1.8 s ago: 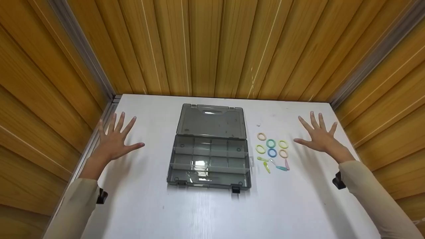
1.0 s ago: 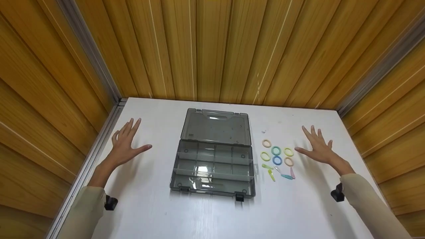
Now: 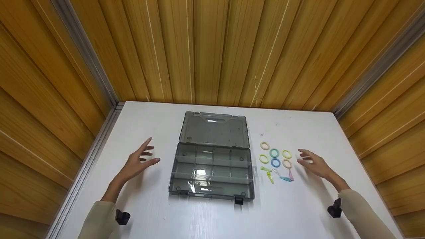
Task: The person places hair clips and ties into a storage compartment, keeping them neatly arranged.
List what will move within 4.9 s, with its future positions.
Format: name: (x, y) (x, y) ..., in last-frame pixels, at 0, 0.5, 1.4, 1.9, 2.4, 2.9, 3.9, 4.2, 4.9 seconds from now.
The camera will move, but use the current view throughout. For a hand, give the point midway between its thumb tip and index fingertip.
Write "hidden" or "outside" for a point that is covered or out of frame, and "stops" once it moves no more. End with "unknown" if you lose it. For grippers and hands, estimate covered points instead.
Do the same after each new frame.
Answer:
pink hair clip: (291, 175) (291, 175) (291, 173) (292, 172) (292, 172) (293, 172) (253, 153) (242, 152) (224, 153)
left hand: (159, 151) (170, 163) (177, 171) (177, 172) (177, 173) stops
right hand: (302, 157) (298, 168) (296, 175) (296, 176) (297, 176) (297, 174) (256, 154) (245, 153) (226, 155)

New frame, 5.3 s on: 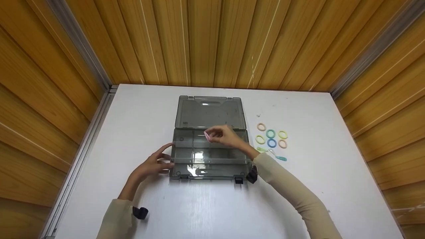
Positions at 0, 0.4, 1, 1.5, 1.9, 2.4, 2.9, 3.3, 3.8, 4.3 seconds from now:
pink hair clip: (207, 136) (199, 138) (186, 150) (180, 153) (179, 156) stops
right hand: (211, 139) (202, 141) (190, 152) (186, 155) (184, 157) (184, 157) (185, 157) (192, 154) (220, 138) (255, 130)

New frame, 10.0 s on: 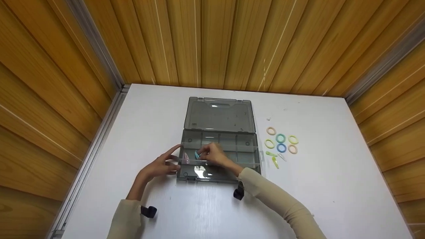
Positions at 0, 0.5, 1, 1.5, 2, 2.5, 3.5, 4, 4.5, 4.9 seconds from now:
right hand: (202, 159) (199, 159) (199, 158) (199, 159) (199, 158) (222, 146) (286, 149) (278, 162) (280, 164) (278, 168)

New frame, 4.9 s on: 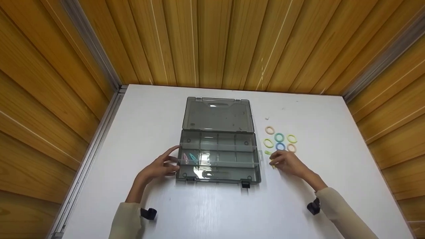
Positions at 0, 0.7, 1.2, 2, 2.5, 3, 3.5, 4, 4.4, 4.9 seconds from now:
yellow hair clip: (273, 164) (271, 162) (273, 150) (243, 143) (223, 148) (208, 154) (203, 157) stops
right hand: (277, 167) (275, 164) (277, 154) (246, 146) (226, 150) (212, 156) (207, 159) (208, 159) (209, 158) (246, 140)

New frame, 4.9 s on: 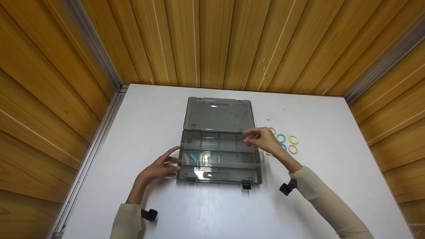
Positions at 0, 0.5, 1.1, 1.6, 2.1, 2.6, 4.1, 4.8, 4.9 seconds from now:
white hair clip: (282, 157) (282, 157) (282, 157) (281, 158) (281, 158) (280, 158) (238, 149) (220, 151) (217, 152)
right hand: (247, 141) (283, 147) (288, 156) (286, 158) (284, 160) (284, 160) (242, 153) (223, 155) (220, 156)

